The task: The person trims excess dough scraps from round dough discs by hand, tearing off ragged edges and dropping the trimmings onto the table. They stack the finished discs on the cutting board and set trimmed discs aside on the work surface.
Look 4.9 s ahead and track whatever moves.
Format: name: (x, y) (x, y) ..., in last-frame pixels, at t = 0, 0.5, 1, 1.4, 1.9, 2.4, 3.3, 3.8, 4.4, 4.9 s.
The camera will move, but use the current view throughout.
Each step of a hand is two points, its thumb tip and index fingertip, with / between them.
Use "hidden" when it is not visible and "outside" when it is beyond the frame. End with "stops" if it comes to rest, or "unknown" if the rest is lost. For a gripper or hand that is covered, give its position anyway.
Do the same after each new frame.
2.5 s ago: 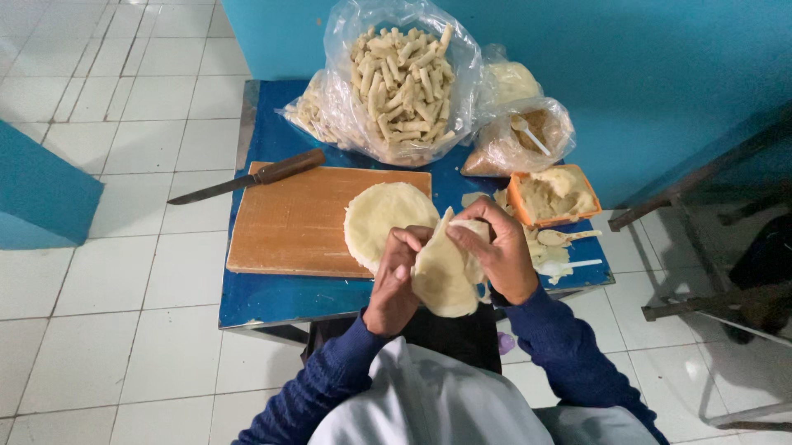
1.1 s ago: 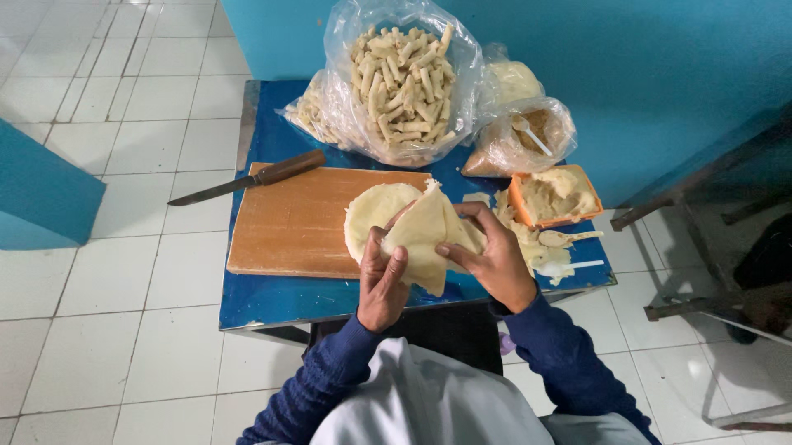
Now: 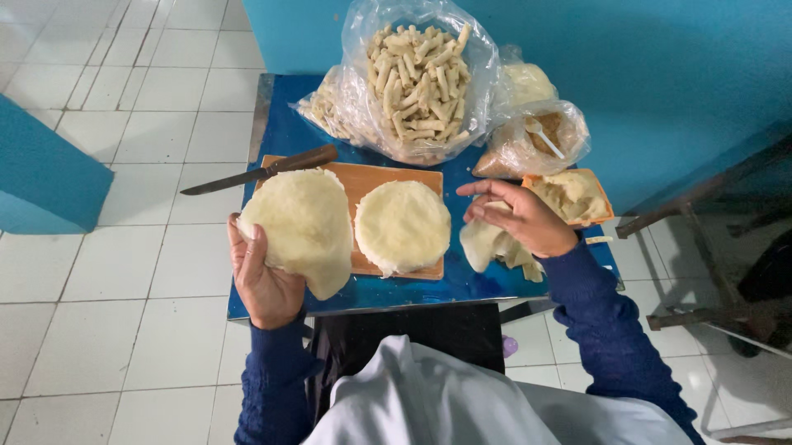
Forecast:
thin bunch of round dough wrappers: (301, 229) (310, 223) (307, 229) (307, 229) (307, 229) (313, 228) (474, 233) (467, 240) (476, 240) (480, 232)
thin round dough wrapper: (483, 239) (447, 268) (433, 269) (404, 226) (397, 224) stops
left hand: (257, 230)/(247, 211) (273, 205)/(269, 202) (411, 252)/(405, 248) (376, 209)/(368, 207) (302, 226)/(272, 215) (299, 217)/(285, 212) (468, 251)/(468, 229) (468, 245)/(461, 242) (452, 231)/(457, 233) (442, 238)/(446, 234)
right hand: (473, 213)/(459, 190) (435, 233)/(412, 211) (436, 250)/(420, 219) (412, 195)/(407, 173) (399, 213)/(388, 189) (372, 233)/(358, 206) (477, 261)/(486, 239) (481, 248)/(489, 242) (513, 234)/(495, 225) (513, 203)/(523, 208)

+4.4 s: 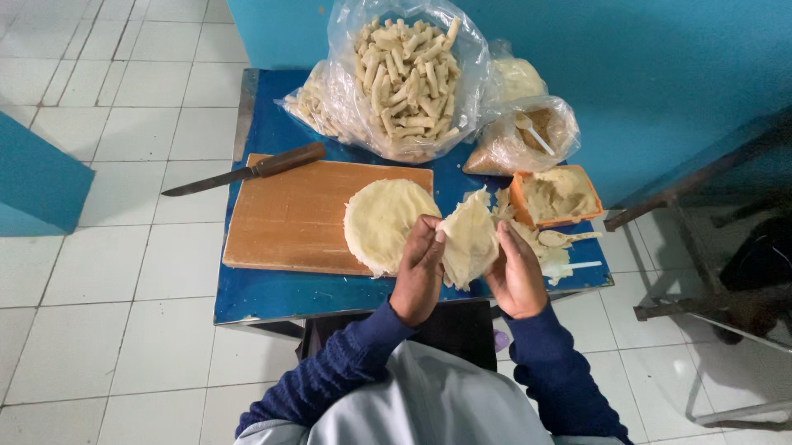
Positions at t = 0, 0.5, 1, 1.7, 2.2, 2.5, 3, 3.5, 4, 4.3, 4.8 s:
thin bunch of round dough wrappers: (468, 239) (471, 230) (441, 227) (371, 214) (254, 246) (253, 248) (267, 224) (308, 201) (370, 189) (377, 193) (382, 193)
thin round dough wrapper: hidden (501, 199) (474, 209) (467, 168) (347, 257) (341, 253) (372, 223) (388, 240) stops
left hand: (443, 228)/(448, 231) (434, 236)/(438, 232) (422, 207)/(428, 199) (319, 212)/(338, 188) (200, 241)/(220, 225) (203, 245)/(221, 225) (237, 244)/(249, 216) (301, 232)/(299, 193) (374, 229)/(378, 183) (382, 234)/(385, 185) (391, 217)/(396, 188)
right hand: (504, 230)/(487, 222) (504, 200)/(514, 204) (495, 179)/(514, 180) (529, 126)/(528, 134) (428, 214)/(427, 204) (406, 225)/(406, 217) (388, 190)/(391, 182) (422, 209)/(405, 179) (391, 235)/(390, 215) (407, 217)/(401, 214) (432, 178)/(429, 186)

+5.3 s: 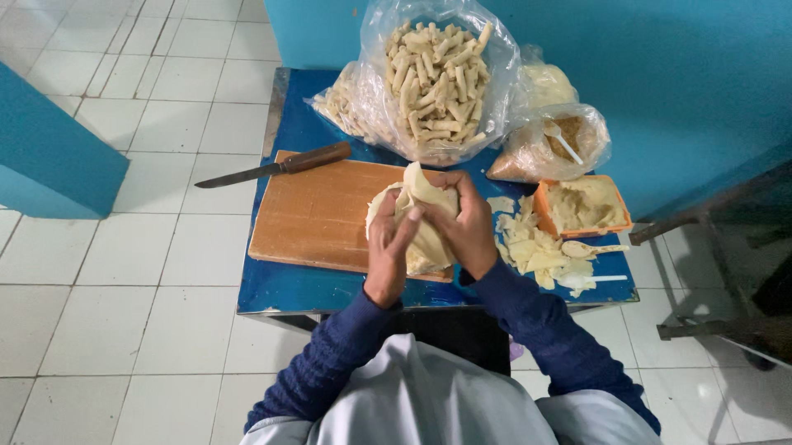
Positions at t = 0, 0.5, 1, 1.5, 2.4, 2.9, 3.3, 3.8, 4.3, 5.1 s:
thin bunch of round dough wrappers: (421, 201) (414, 214) (395, 218) (289, 227) (292, 239) (318, 236) (327, 237) (326, 238) (315, 256) (320, 228)
thin round dough wrapper: hidden (441, 206) (447, 204) (440, 198) (409, 227) (412, 227) (413, 229) stops
left hand: (412, 213)/(416, 201) (394, 197)/(395, 193) (358, 202)/(367, 197) (237, 219)/(251, 216) (258, 221)/(267, 218) (308, 208)/(312, 208) (408, 211)/(413, 178) (402, 206)/(402, 201) (392, 255)/(405, 221) (308, 193)/(318, 177)
right hand: (420, 204)/(436, 183) (449, 190)/(439, 176) (457, 174)/(459, 174) (447, 183)/(464, 173) (432, 215)/(405, 177) (433, 191)/(424, 173) (426, 214)/(417, 191) (437, 213)/(422, 190) (443, 206)/(432, 180) (421, 177)/(423, 175)

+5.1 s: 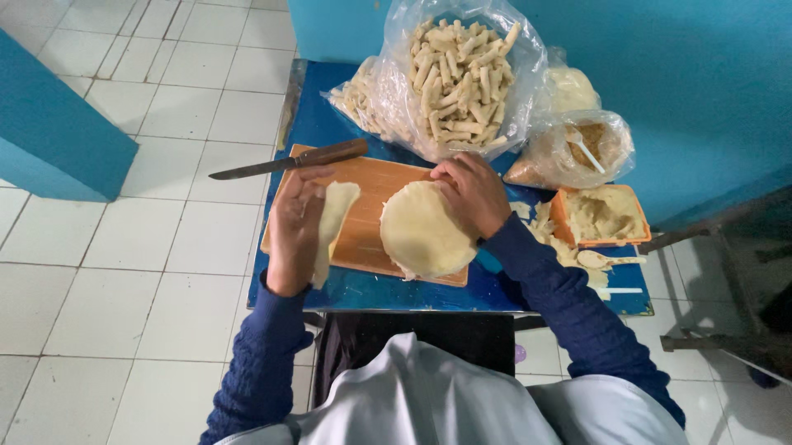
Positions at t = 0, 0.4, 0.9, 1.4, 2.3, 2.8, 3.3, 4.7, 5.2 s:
thin bunch of round dough wrappers: (332, 225) (436, 198) (450, 213) (463, 226) (376, 209) (287, 233) (308, 230) (427, 204) (433, 216)
thin round dough wrapper: hidden hidden hidden (490, 210) (486, 185) (455, 266) (428, 230) (447, 251) (447, 251)
left hand: (322, 189)/(332, 173) (414, 179)/(414, 144) (449, 218)/(415, 159) (454, 219)/(447, 163) (330, 192)/(333, 190) (254, 201)/(259, 201) (288, 201)/(296, 197) (429, 209)/(416, 171) (434, 233)/(422, 188)
right hand: (435, 177)/(437, 176) (448, 208)/(453, 187) (467, 220)/(466, 217) (505, 203)/(478, 195) (522, 151)/(520, 165) (451, 211)/(450, 206) (431, 188)/(432, 184) (447, 211)/(447, 210) (432, 226)/(443, 201)

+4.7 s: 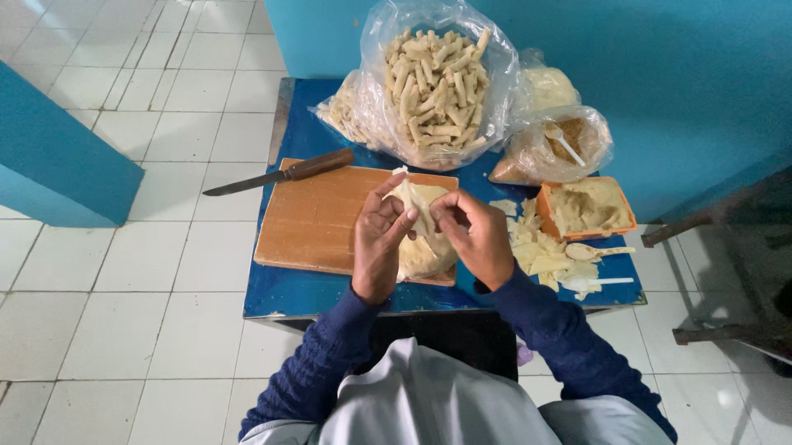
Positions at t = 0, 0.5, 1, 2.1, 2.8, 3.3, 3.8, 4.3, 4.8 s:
thin bunch of round dough wrappers: (416, 208) (422, 219) (422, 221) (424, 204) (435, 196) (423, 212) (383, 209) (266, 226) (283, 241)
thin round dough wrapper: hidden hidden hidden hidden hidden (441, 199) (450, 187) (445, 282) (421, 238)
left hand: (417, 213)/(404, 177) (424, 236)/(409, 192) (404, 218)/(400, 204) (402, 207)/(404, 211) (418, 193)/(421, 189) (410, 192)/(410, 185) (357, 186)/(352, 190) (272, 211)/(272, 213) (288, 218)/(289, 221)
right hand: (436, 213)/(436, 213) (422, 228)/(431, 204) (445, 198)/(442, 196) (444, 182)/(450, 181) (425, 195)/(438, 184) (445, 171)/(451, 173) (462, 169)/(476, 166) (465, 254)/(454, 243) (408, 202)/(410, 197)

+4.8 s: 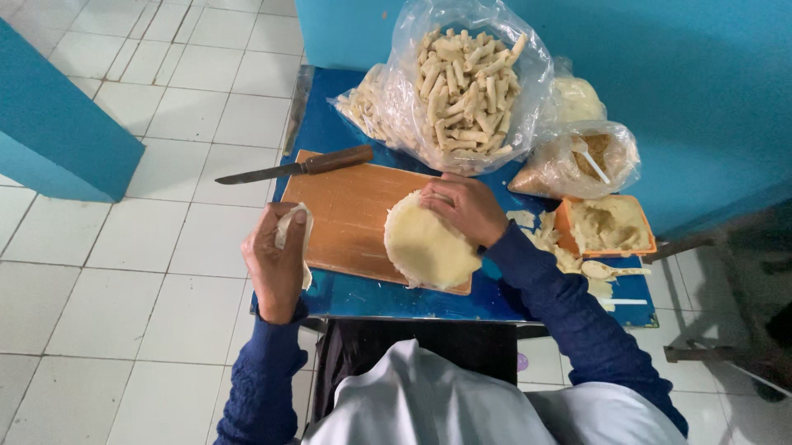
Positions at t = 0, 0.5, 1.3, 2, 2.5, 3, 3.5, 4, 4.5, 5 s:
thin bunch of round dough wrappers: (295, 235) (334, 229) (434, 183) (434, 234) stops
plastic bag of round dough wrappers: (577, 100) (577, 100) (577, 100) (577, 100) (577, 100) (569, 101) (614, 70) (536, 208) (498, 191) (529, 219)
left hand: (300, 212)/(301, 215) (329, 207)/(325, 208) (436, 164)/(426, 151) (408, 274)/(421, 260) (468, 297)/(470, 235) (472, 304)/(472, 241) (470, 284)/(470, 225) (492, 209)/(494, 178) (440, 185)/(476, 174) (464, 193)/(508, 182)
right hand: (422, 203)/(424, 199) (427, 201)/(422, 185) (469, 171)/(473, 168) (471, 265)/(457, 255) (578, 124)/(566, 122) (536, 105)/(578, 114) (609, 35)/(624, 39) (575, 181)/(569, 165) (566, 218)/(573, 213) (633, 235)/(631, 218)

